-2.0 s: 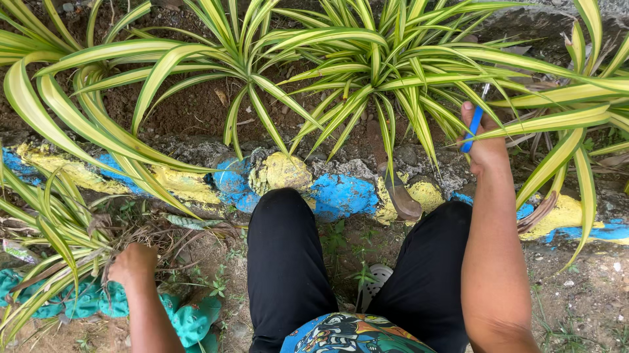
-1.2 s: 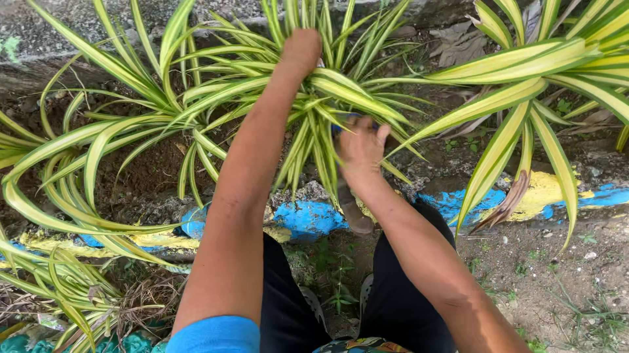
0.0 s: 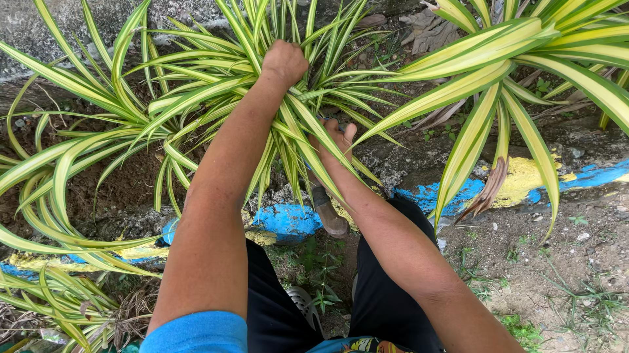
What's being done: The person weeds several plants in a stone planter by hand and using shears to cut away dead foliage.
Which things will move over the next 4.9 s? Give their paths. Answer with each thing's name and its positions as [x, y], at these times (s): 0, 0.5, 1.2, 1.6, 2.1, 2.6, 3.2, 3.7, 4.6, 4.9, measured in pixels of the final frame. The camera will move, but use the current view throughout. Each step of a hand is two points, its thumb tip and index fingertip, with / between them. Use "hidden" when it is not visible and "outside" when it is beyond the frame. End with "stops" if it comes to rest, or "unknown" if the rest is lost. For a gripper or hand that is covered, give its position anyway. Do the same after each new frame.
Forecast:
blue-handled shears: [326, 122] [320, 115] [386, 113] [402, 87] [400, 82] [413, 81] [370, 97] [350, 122] [355, 117] [356, 118]
left hand: [294, 70]/[292, 67] [113, 126]/[116, 127] [107, 310]/[102, 313] [337, 142]/[348, 138] [310, 112]/[312, 103] [365, 86]/[366, 74] [329, 50]/[325, 45] [318, 55]/[315, 50] [314, 65]/[309, 64] [327, 74]/[320, 67]
right hand: [341, 128]/[339, 128] [333, 123]/[340, 108] [385, 108]/[399, 101] [394, 89]/[417, 88] [399, 91]/[414, 79] [403, 89]/[420, 80] [372, 103]/[377, 102] [357, 119]/[368, 99] [357, 123]/[373, 117] [357, 122]/[374, 116]

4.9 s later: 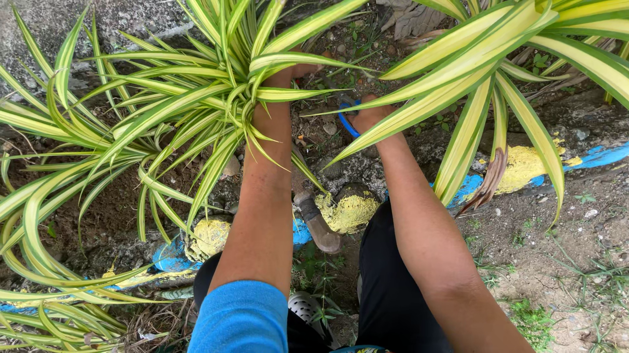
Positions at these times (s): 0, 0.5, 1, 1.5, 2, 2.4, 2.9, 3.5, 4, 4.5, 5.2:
blue-handled shears: [346, 114] [331, 113] [327, 112] [322, 108] [321, 107] [344, 104] [362, 114] [366, 124] [369, 127] [368, 142] [346, 134]
bunch of withered leaves: hidden [322, 41] [321, 51] [322, 52] [328, 20] [295, 66] [44, 350] [107, 319] [96, 317] [102, 304] [102, 304]
left hand: [310, 70]/[301, 63] [312, 66]/[295, 63] [314, 71]/[311, 59] [315, 73]/[310, 60] [327, 41]/[316, 34] [277, 119]/[284, 116] outside [120, 331]/[124, 331] [94, 344]/[91, 347] [190, 278]/[188, 267] [281, 88]/[281, 93]
right hand: [347, 118]/[365, 109] [315, 132]/[351, 103] [310, 123]/[347, 105] [304, 117]/[339, 114] [308, 106]/[338, 124] [330, 101]/[357, 89] [341, 103]/[346, 86] [343, 112]/[383, 125] [349, 118]/[388, 131] [351, 150]/[391, 130] [334, 143]/[370, 130]

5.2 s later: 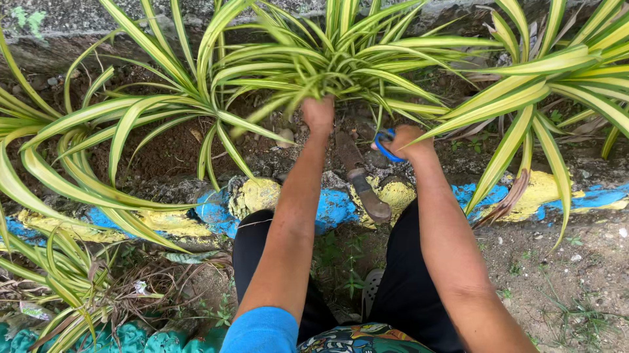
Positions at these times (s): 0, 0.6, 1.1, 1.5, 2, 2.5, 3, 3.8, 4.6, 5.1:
blue-handled shears: [383, 140] [371, 128] [406, 132] [414, 134] [409, 135] [409, 134] [390, 142] stops
rusty knife with wooden handle: [358, 176] [358, 176] [358, 176] [358, 176] [358, 176] [358, 176] [350, 179] [365, 166] [364, 126] [364, 121]
striped spider plant clump: [305, 88] [289, 111] [298, 124] [317, 108] [293, 121] [289, 145] [270, 117] [296, 126] [288, 122] [287, 128]
left hand: [331, 95]/[327, 100] [313, 120]/[309, 115] [319, 132]/[301, 129] [352, 110]/[353, 102] [327, 121]/[325, 117] [318, 134]/[312, 124] [250, 133]/[250, 129] [327, 141]/[316, 133] [311, 126]/[310, 120] [305, 128]/[311, 125]
right hand: [370, 146]/[398, 145] [370, 127]/[384, 122] [394, 135]/[421, 131] [403, 133]/[430, 131] [399, 139]/[424, 137] [397, 136]/[429, 130] [356, 202]/[376, 175] [368, 183]/[378, 159] [371, 136]/[381, 120] [374, 132]/[383, 110]

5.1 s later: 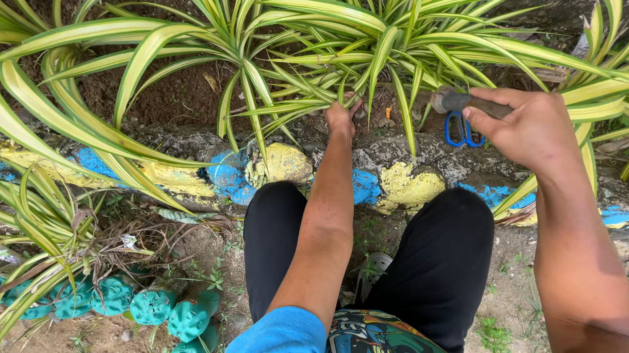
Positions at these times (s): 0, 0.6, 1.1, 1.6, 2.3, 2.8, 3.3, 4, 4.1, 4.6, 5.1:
rusty knife with wooden handle: [452, 101] [415, 70] [414, 92] [412, 79] [410, 112] [452, 130] [432, 77] [402, 109] [406, 109] [433, 109] [439, 109]
striped spider plant clump: [320, 90] [320, 90] [319, 80] [317, 83] [318, 78] [327, 75] [315, 78] [326, 65] [335, 62] [344, 55] [332, 70]
left hand: [341, 94]/[348, 92] [339, 97]/[342, 93] [341, 91]/[349, 87] [340, 95]/[345, 91] [336, 95]/[345, 93] [339, 93]/[341, 92] [329, 97]/[331, 95] [346, 93]/[349, 90] [362, 85]/[336, 70] [370, 74]/[367, 74] [361, 87]/[358, 82]
right hand: [469, 116]/[480, 93] [423, 76]/[436, 63] [410, 100]/[413, 85] [414, 83]/[433, 66] [415, 124]/[427, 100] [460, 139]/[458, 127] [437, 78]/[434, 67] [413, 126]/[417, 109] [416, 121]/[414, 104] [438, 111]/[441, 107] [458, 108]/[453, 106]

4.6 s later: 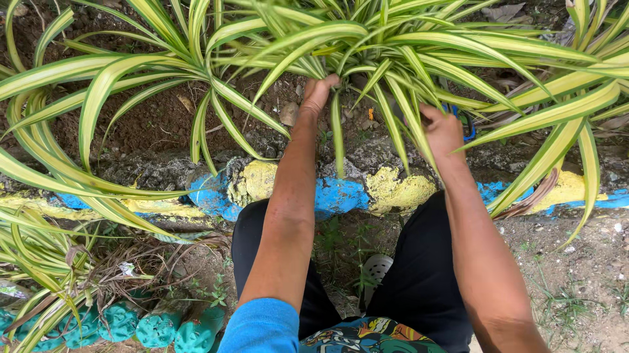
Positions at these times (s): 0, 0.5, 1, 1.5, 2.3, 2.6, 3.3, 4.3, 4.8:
rusty knife with wooden handle: [405, 110] [415, 111] [421, 108] [390, 81] [389, 115] [388, 128] [328, 73] [375, 52] [390, 88]
striped spider plant clump: [310, 61] [297, 79] [294, 78] [290, 82] [290, 72] [298, 77] [291, 83] [303, 91] [302, 96]
left hand: [337, 78]/[337, 77] [329, 94]/[326, 88] [318, 89]/[326, 90] [316, 92]/[321, 95] [313, 82]/[321, 80] [307, 81]/[317, 80] [312, 96]/[316, 94] [325, 106]/[323, 106] [317, 101]/[320, 103]
right hand: [404, 117]/[408, 112] [427, 110]/[422, 107] [425, 118]/[425, 99] [392, 81]/[394, 67] [382, 124]/[383, 123] [391, 133]/[395, 123] [347, 73]/[348, 72] [380, 52]/[389, 34] [396, 94]/[395, 74]

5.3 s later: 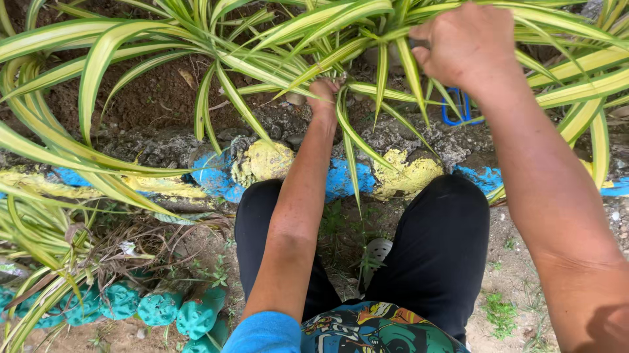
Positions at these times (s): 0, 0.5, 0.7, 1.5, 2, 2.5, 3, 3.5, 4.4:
rusty knife with wooden handle: [413, 45] [387, 84] [413, 83] [451, 76] [446, 72] [411, 89] [383, 102] [406, 144] [442, 148]
striped spider plant clump: [310, 69] [314, 71] [314, 67] [305, 66] [179, 89] [16, 257] [68, 266] [77, 252] [77, 252]
left hand: [328, 88]/[330, 89] [338, 72]/[342, 70] [335, 75]/[340, 73] [328, 88]/[332, 90] [158, 84]/[149, 91] [4, 240]/[13, 243] [66, 254]/[48, 267] [269, 182]/[275, 170] [362, 34]/[356, 20]
right hand: [416, 52]/[414, 34] [389, 87]/[404, 81] [415, 90]/[424, 85] [450, 86]/[467, 71] [451, 83]/[470, 61] unknown

